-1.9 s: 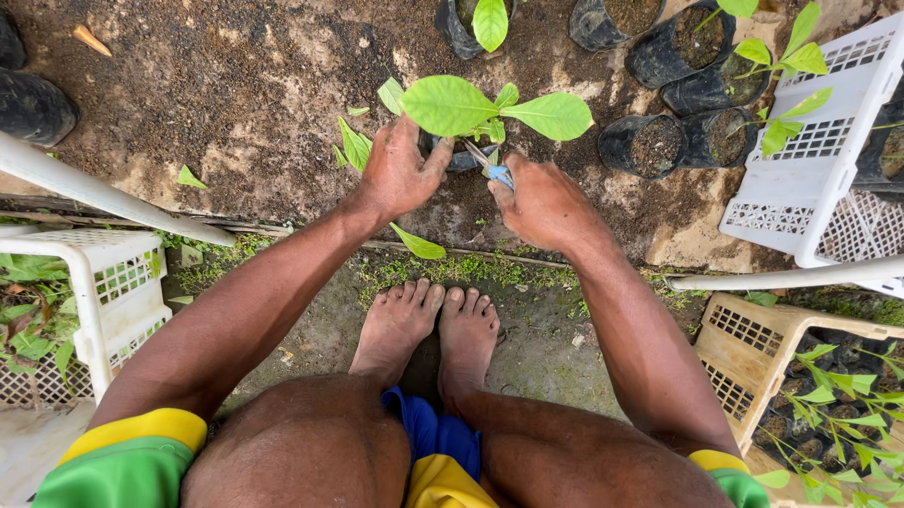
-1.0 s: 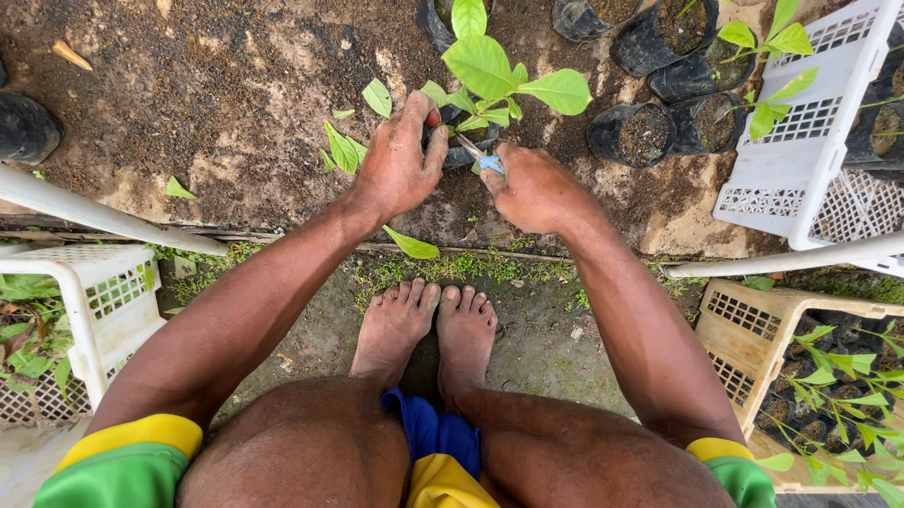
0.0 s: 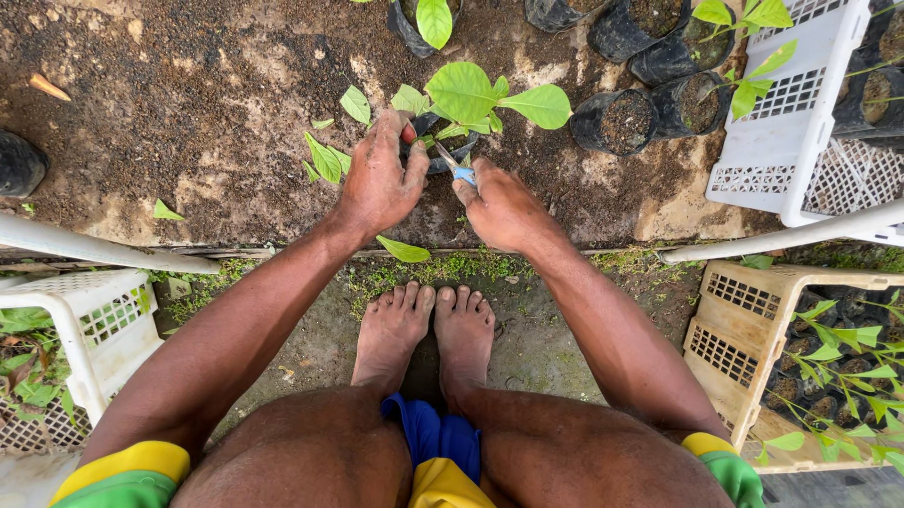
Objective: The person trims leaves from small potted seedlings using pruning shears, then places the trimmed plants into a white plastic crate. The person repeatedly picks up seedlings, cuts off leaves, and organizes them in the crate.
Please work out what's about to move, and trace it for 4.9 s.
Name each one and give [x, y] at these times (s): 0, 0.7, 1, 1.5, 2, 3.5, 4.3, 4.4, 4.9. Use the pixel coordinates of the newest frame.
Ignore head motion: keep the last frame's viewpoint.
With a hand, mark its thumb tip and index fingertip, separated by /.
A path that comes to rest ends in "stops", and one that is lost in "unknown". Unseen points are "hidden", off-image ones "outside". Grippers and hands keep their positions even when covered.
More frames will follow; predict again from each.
blue-handled pruning shears: [459, 171] [467, 176] [459, 166] [449, 156] [465, 166] [470, 199] [501, 156] [504, 161] [499, 150]
broad-leaved seedling in black bag: [446, 138] [428, 139] [434, 139] [431, 147] [431, 146] [411, 149] [461, 136] stops
left hand: [419, 148]/[412, 119] [424, 159]/[421, 123] [416, 148]/[417, 125] [424, 149]/[436, 130] [422, 146]/[424, 114] [414, 193]/[393, 94] [472, 181]/[469, 111] stops
right hand: [454, 179]/[474, 162] [471, 197]/[486, 192] [467, 187]/[480, 173] [470, 185]/[471, 184] [475, 195]/[489, 180] [464, 213]/[456, 192] [498, 175]/[507, 171] [498, 173]/[510, 166] [498, 169]/[509, 160]

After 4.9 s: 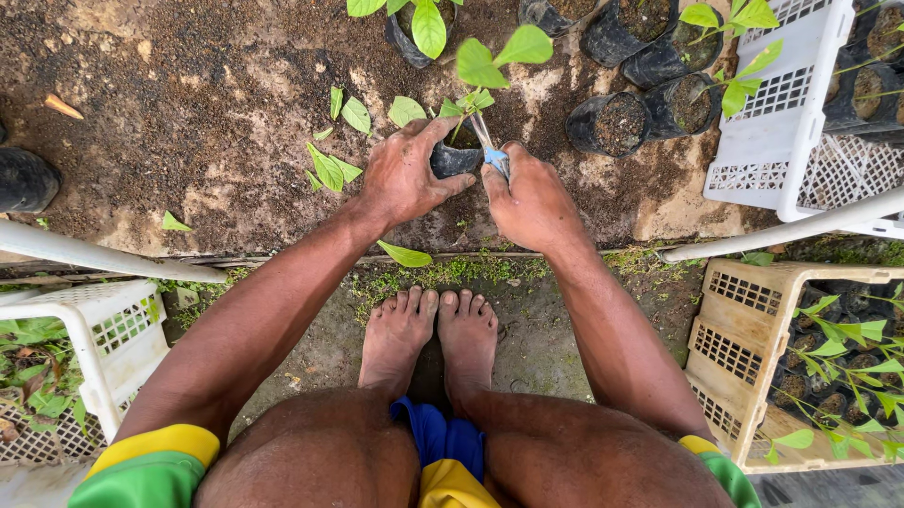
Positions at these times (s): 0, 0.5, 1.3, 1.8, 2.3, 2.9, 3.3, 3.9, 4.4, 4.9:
blue-handled pruning shears: [492, 154] [487, 158] [512, 171] [523, 159] [526, 166] [524, 195] [499, 213] [442, 216] [516, 159] [507, 164]
broad-leaved seedling in black bag: [456, 143] [456, 144] [438, 147] [431, 155] [430, 165] [428, 169] [426, 168] [420, 176] [420, 177] [410, 184]
left hand: [468, 185]/[457, 117] [471, 185]/[460, 116] [450, 190]/[438, 138] [442, 191]/[438, 140] [423, 204]/[435, 145] [421, 207]/[431, 148] [422, 210]/[435, 149] [430, 212]/[432, 151] [427, 215]/[423, 132] [443, 213]/[458, 131]
right hand: [490, 173]/[502, 163] [483, 175]/[501, 162] [513, 191]/[516, 183] [520, 173]/[529, 150] [521, 179]/[531, 159] [514, 212]/[526, 214] [487, 229]/[501, 230] [439, 220]/[416, 210] [507, 168]/[532, 152] [470, 178]/[472, 189]

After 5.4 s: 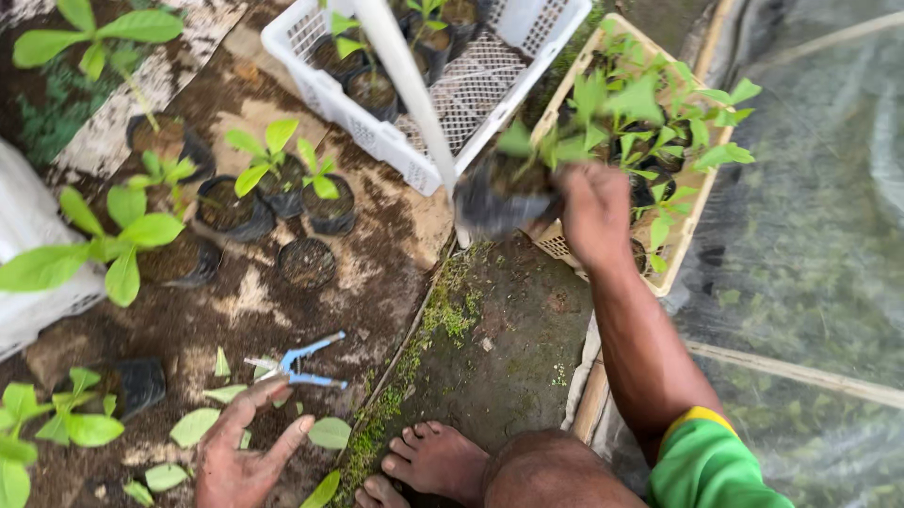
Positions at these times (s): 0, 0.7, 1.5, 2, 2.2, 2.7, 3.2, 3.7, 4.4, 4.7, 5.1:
blue-handled pruning shears: [290, 368] [290, 368] [290, 368] [290, 368] [290, 368] [276, 398] [313, 407] [274, 380] [302, 403] [291, 416] [250, 408]
broad-leaved seedling in black bag: [508, 183] outside outside [402, 181] stops
narrow-leaved seedling in black bag: [106, 395] [106, 395] [106, 395] [106, 395] [106, 395] [75, 428] [93, 453] [238, 461] [229, 450] [187, 458] [177, 440]
left hand: [307, 419]/[282, 373] [446, 211]/[449, 167] [433, 218]/[444, 186] [432, 308]/[436, 268] [326, 411]/[312, 421] [68, 435]/[53, 426] [148, 462]/[89, 436] [251, 507]/[230, 433] [255, 480]/[185, 439] [227, 466]/[164, 443] [219, 449]/[144, 463]
right hand: [565, 173]/[547, 192] [540, 25]/[531, 35] [513, 20]/[521, 32] [498, 60]/[502, 50] [520, 168]/[527, 168] [290, 424]/[281, 374] [308, 410]/[311, 377] [247, 413]/[252, 412] [269, 432]/[263, 418] [284, 444]/[271, 423] [240, 432]/[255, 419]

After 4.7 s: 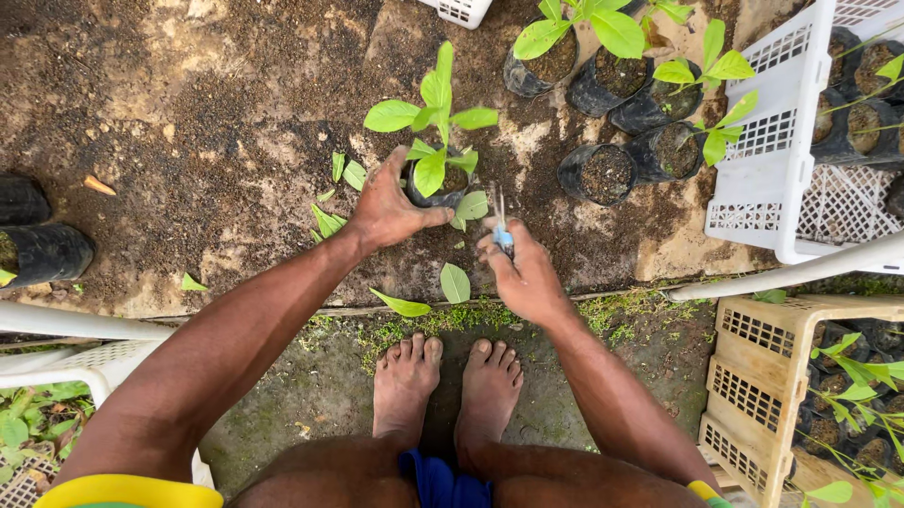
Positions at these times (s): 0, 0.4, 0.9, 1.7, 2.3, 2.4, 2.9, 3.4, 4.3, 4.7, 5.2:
blue-handled pruning shears: [501, 234] [486, 197] [479, 190] [478, 193] [495, 213] [503, 196] [520, 186] [493, 206] [490, 243] [522, 212] [510, 170]
narrow-leaved seedling in black bag: [436, 181] [445, 162] [448, 165] [443, 165] [433, 177] [431, 179] [427, 196] [424, 196] [430, 201] stops
left hand: [456, 217]/[428, 153] [454, 199]/[413, 152] [453, 202]/[417, 150] [457, 205]/[415, 151] [420, 215]/[434, 143] [417, 215]/[436, 150] [413, 190]/[433, 155] [431, 205]/[444, 187] [435, 215]/[444, 200] stops
right hand: [490, 247]/[490, 223] [478, 206]/[482, 207] [473, 197]/[471, 204] [473, 195]/[466, 203] [490, 224]/[485, 227] [483, 215]/[484, 209] [494, 196]/[497, 197] [489, 221]/[509, 207] [480, 265]/[492, 250] [518, 226]/[536, 197] [504, 192]/[515, 155]

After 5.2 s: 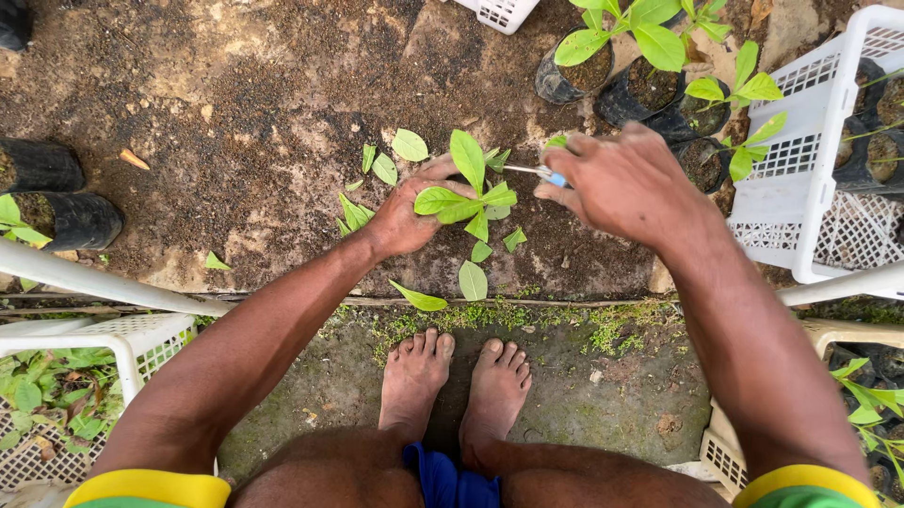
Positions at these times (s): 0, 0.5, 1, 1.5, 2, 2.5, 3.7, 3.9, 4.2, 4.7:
blue-handled pruning shears: [549, 175] [548, 150] [467, 254] [470, 259] [469, 248] [524, 200] [503, 204] stops
narrow-leaved seedling in black bag: [462, 198] [455, 192] [462, 197] [462, 197] [462, 197] [467, 203] [480, 202] [480, 206] [485, 222] [500, 276]
left hand: [464, 213]/[478, 198] [465, 204]/[474, 184] [420, 216]/[428, 179] [414, 210]/[408, 186] [409, 212]/[398, 190] [469, 247]/[440, 163] [447, 214]/[466, 182] [446, 219]/[467, 184] [437, 233]/[480, 196] [433, 286]/[504, 232]
right hand: [539, 196]/[551, 161] [536, 170]/[572, 154] [455, 266]/[455, 269] [455, 270]/[465, 282] [454, 254]/[470, 268] [515, 216]/[544, 187] [507, 171]/[503, 166] [513, 167]/[508, 160] [508, 171]/[501, 163] [481, 245]/[471, 226]

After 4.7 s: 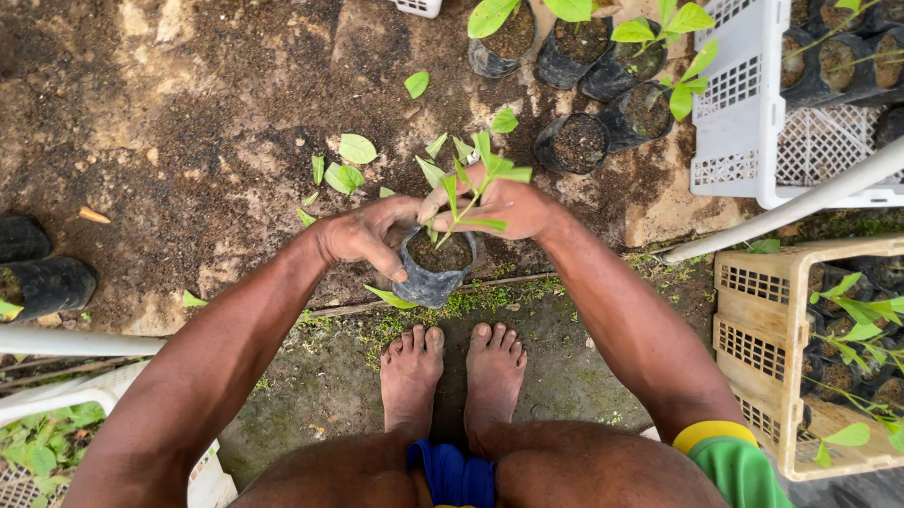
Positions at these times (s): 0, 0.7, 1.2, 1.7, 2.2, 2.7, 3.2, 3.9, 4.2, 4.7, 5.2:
blue-handled pruning shears: [468, 184] [468, 184] [468, 184] [468, 184] [468, 184] [489, 200] [507, 218] [528, 235] [542, 225] [526, 203] [519, 221]
narrow-leaved seedling in black bag: [436, 254] [588, 224] outside outside [869, 122] stops
bunch of green leaf clippings: [445, 158] [445, 158] [445, 158] [445, 158] [445, 158] [445, 158] [445, 158] [445, 158] [449, 206] [402, 214] [332, 210]
left hand: [395, 278]/[458, 211] [507, 260]/[552, 195] [632, 269]/[667, 226] [528, 258]/[539, 232] [414, 204]/[418, 198] [367, 187]/[348, 158] [403, 110]/[393, 71] [512, 153]/[524, 124] [444, 208]/[446, 186] [459, 248]/[469, 228] [318, 237]/[287, 200]
right hand: [438, 228]/[424, 212] [553, 240]/[542, 245] [532, 336]/[534, 331] [472, 358]/[481, 349] [500, 353]/[505, 347] [497, 221]/[519, 204] [520, 247]/[536, 228] [546, 263]/[554, 256] [562, 253]/[564, 249] [513, 218]/[527, 196] [387, 159]/[381, 148]

